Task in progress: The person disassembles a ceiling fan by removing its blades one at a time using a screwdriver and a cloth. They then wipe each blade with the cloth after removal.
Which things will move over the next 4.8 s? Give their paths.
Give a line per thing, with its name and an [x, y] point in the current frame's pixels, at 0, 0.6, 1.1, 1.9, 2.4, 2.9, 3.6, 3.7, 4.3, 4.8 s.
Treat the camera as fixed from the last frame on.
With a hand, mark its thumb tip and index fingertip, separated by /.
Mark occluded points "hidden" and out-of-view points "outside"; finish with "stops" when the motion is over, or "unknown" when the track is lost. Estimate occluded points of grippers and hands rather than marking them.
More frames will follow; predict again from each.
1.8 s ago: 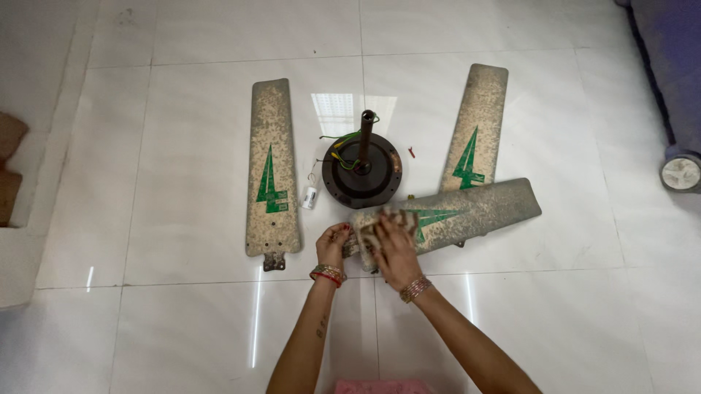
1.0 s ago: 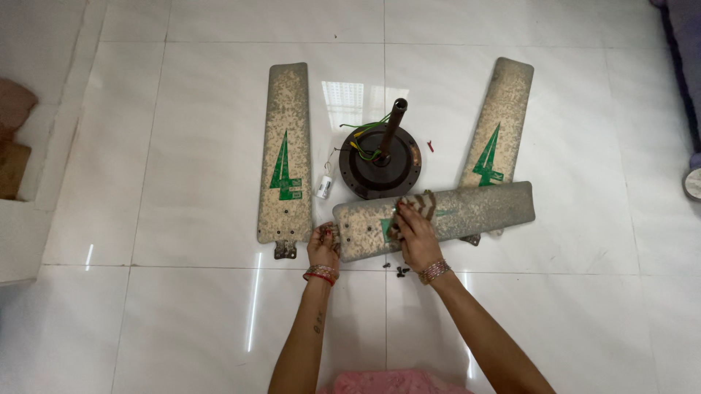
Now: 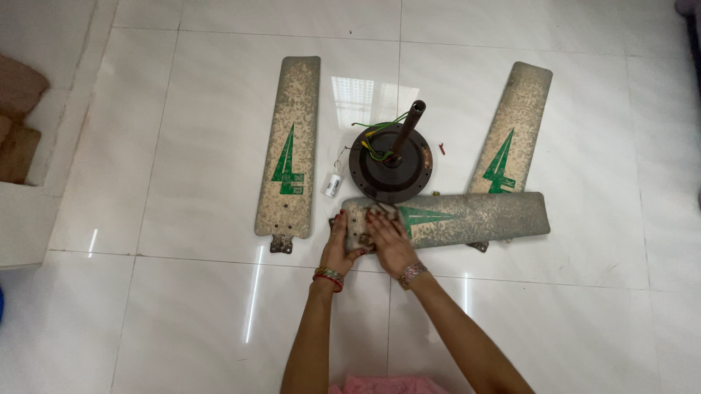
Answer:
dusty fan blade with green logo: [445, 221] [444, 218] [445, 219] [444, 224] [448, 225] [442, 222] [434, 219] [432, 218] stops
brown patterned cloth: [379, 222] [384, 203] [357, 225] [350, 237] [370, 229] [408, 219] [437, 212] [427, 211] [493, 207] [522, 210]
left hand: [361, 253]/[342, 210] [362, 250]/[340, 206] [361, 253]/[339, 204] [358, 259]/[332, 205] [358, 262]/[339, 208] [358, 260]/[345, 213] [413, 247]/[406, 203] [419, 247]/[416, 205] [430, 242]/[427, 206] [428, 242]/[431, 208]
right hand: [382, 243]/[371, 220] [397, 193]/[402, 190] [369, 229]/[361, 207] [356, 255]/[347, 241] [373, 244]/[358, 230] [400, 237]/[403, 213] [436, 226]/[432, 204] [427, 231]/[421, 212] [468, 219]/[475, 196] [502, 216]/[523, 196]

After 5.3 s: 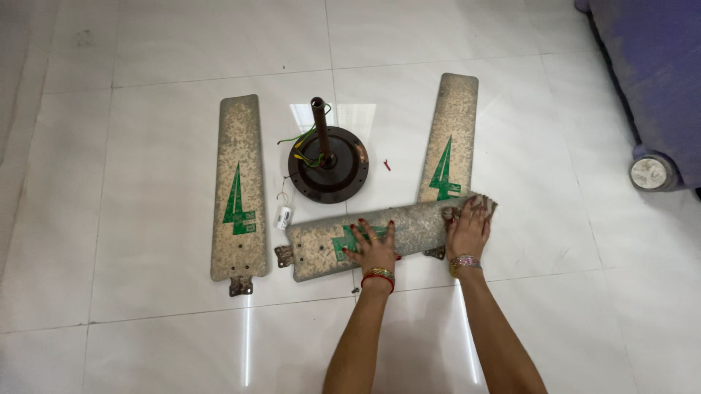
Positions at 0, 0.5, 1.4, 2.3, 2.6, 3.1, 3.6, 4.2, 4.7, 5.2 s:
brown patterned cloth: [469, 210] [422, 223] [335, 226] [295, 248] [343, 226] [373, 225] [386, 228] [455, 218] [466, 220] [420, 220]
left hand: [390, 258]/[390, 223] [316, 261]/[294, 229] [282, 284]/[271, 250] [283, 280]/[273, 250] [285, 281]/[275, 252] [333, 256]/[330, 227] [374, 256]/[367, 232] [359, 258]/[362, 233] [367, 258]/[362, 233] [370, 256]/[366, 231]
right hand: [448, 220]/[461, 199] [414, 236]/[414, 213] [322, 248]/[319, 222] [302, 272]/[290, 250] [333, 247]/[332, 222] [367, 248]/[367, 225] [388, 254]/[384, 231] [441, 234]/[442, 214] [448, 232]/[460, 210] [410, 239]/[415, 217]

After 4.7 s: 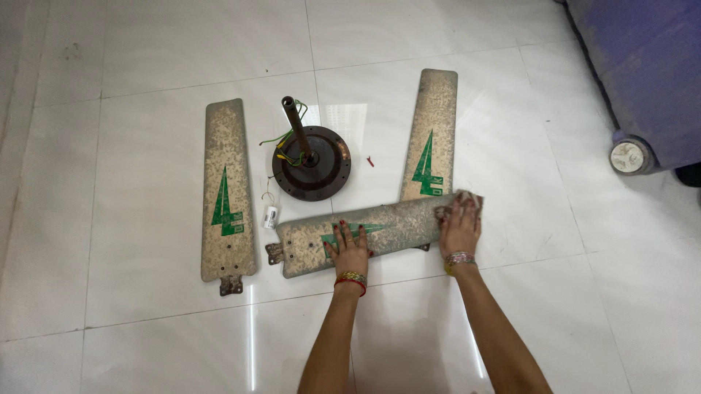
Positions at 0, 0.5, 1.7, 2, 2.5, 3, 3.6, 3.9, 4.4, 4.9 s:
brown patterned cloth: [461, 207] [416, 210] [324, 222] [292, 251] [303, 241] [379, 217] [422, 214] [462, 208] [448, 207] [413, 212]
left hand: [366, 252]/[359, 227] [369, 249]/[363, 225] [286, 275]/[270, 251] [284, 274]/[269, 249] [287, 264]/[272, 250] [323, 252]/[305, 235] [370, 255]/[378, 234] stops
right hand: [444, 220]/[454, 198] [407, 230]/[410, 208] [316, 244]/[312, 218] [303, 277]/[288, 259] [310, 273]/[301, 249] [371, 238]/[371, 214] [414, 236]/[416, 211] [446, 221]/[458, 200] [432, 220]/[442, 199] [406, 235]/[405, 214]

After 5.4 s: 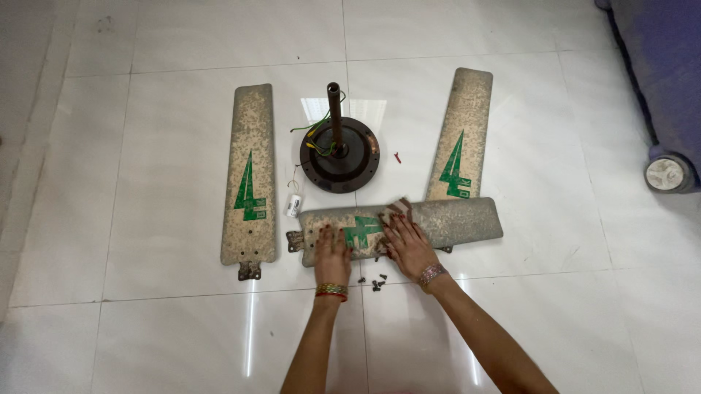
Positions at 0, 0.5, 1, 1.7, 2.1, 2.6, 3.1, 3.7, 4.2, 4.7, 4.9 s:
brown patterned cloth: [395, 219] [347, 232] [315, 241] [324, 216] [333, 216] [379, 214] [417, 219] [449, 217] [456, 213] [468, 212] [442, 213]
left hand: [349, 245]/[342, 229] [304, 258]/[297, 241] [300, 272]/[294, 239] [299, 272]/[294, 240] [298, 272]/[292, 238] [306, 255]/[292, 235] [393, 242]/[390, 217] [393, 246]/[407, 231] stops
right hand: [391, 250]/[387, 226] [338, 267]/[338, 239] [314, 277]/[314, 246] [315, 242]/[312, 215] [323, 245]/[321, 220] [367, 236]/[368, 212] [410, 244]/[413, 220] [439, 241]/[442, 220] [444, 234]/[447, 212] [447, 227]/[456, 204] [428, 231]/[436, 210]

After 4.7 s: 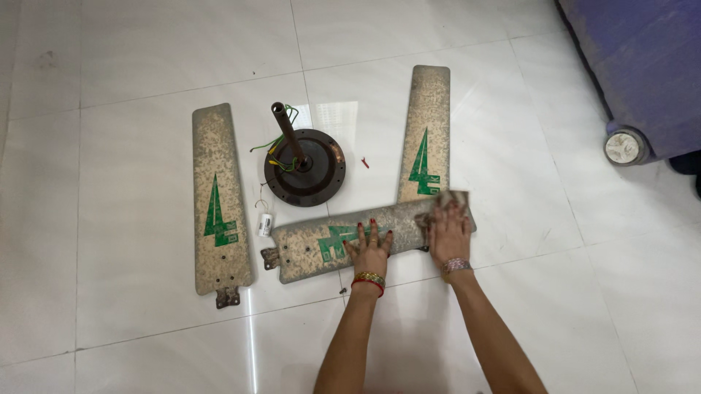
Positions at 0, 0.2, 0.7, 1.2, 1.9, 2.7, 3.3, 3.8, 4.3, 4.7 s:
brown patterned cloth: [447, 209] [421, 213] [406, 215] [369, 220] [334, 231] [309, 239] [297, 238] [297, 245] [292, 253] [325, 230]
left hand: [378, 252]/[390, 233] [381, 249]/[391, 233] [377, 248]/[384, 231] [334, 264]/[329, 242] [314, 271]/[276, 252] [311, 272]/[279, 250] [312, 272]/[280, 250] [317, 282]/[268, 253] [309, 289]/[262, 252] [307, 291]/[269, 250]
right hand: [428, 226]/[434, 202] [410, 233]/[415, 210] [402, 239]/[402, 215] [366, 250]/[364, 225] [324, 260]/[326, 231] [313, 268]/[306, 244] [318, 265]/[301, 237] [315, 266]/[293, 238] [307, 271]/[285, 251] [325, 261]/[309, 236]

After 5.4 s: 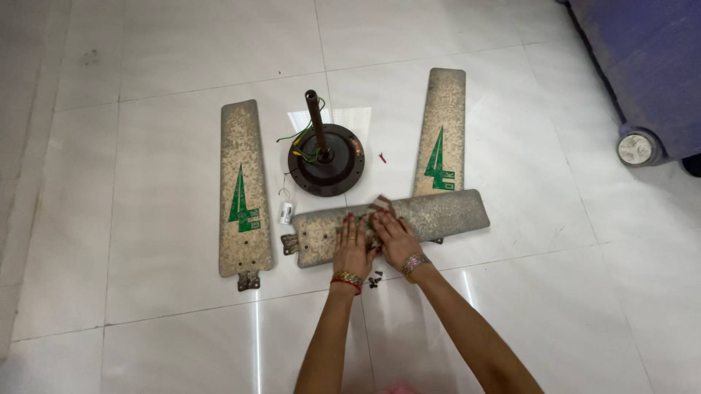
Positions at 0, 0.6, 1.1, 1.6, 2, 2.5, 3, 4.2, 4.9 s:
brown patterned cloth: [379, 214] [463, 199] [459, 202] [440, 210] [428, 209] [436, 203] [396, 209] [303, 238] [339, 218]
left hand: [377, 249]/[359, 217] [400, 244]/[403, 227] [400, 242]/[405, 225] [399, 244]/[404, 227] [398, 243]/[404, 225] [392, 246]/[392, 225] [326, 253]/[307, 235] [304, 265]/[291, 243] [303, 268]/[291, 242]
right hand: [387, 239]/[379, 216] [449, 219]/[457, 193] [445, 224]/[452, 199] [443, 233]/[441, 206] [433, 235]/[430, 207] [427, 228]/[432, 199] [390, 231]/[391, 205] [317, 265]/[299, 246] [327, 244]/[326, 217]

